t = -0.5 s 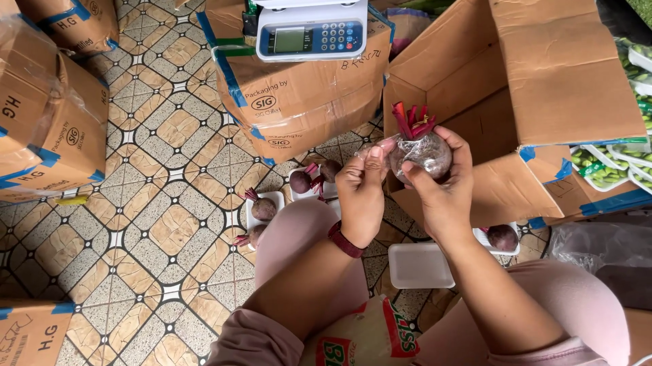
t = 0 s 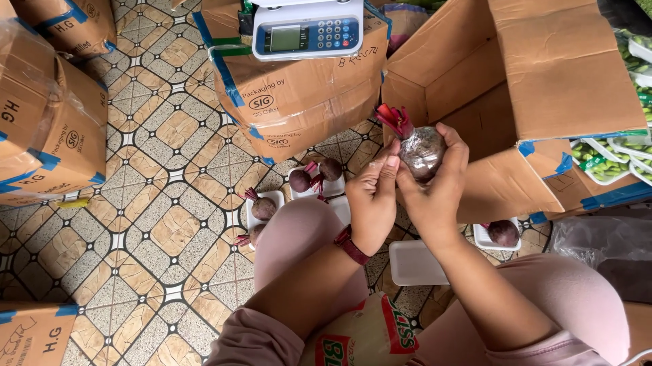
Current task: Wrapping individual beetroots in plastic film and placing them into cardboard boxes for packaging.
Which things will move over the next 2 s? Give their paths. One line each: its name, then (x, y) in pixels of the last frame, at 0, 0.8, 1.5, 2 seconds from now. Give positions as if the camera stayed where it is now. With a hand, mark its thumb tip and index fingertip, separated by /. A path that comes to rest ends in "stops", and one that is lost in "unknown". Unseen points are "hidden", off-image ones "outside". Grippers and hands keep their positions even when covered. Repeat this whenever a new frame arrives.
beetroot in clear plastic film: (421, 150) (414, 153) (399, 154) (396, 151)
left hand: (394, 160)/(399, 144) (379, 153)/(388, 137) (416, 169)/(383, 136) (403, 163)/(373, 134)
right hand: (396, 164)/(439, 126) (389, 178)/(430, 131) (385, 175)/(422, 141) (392, 177)/(424, 135)

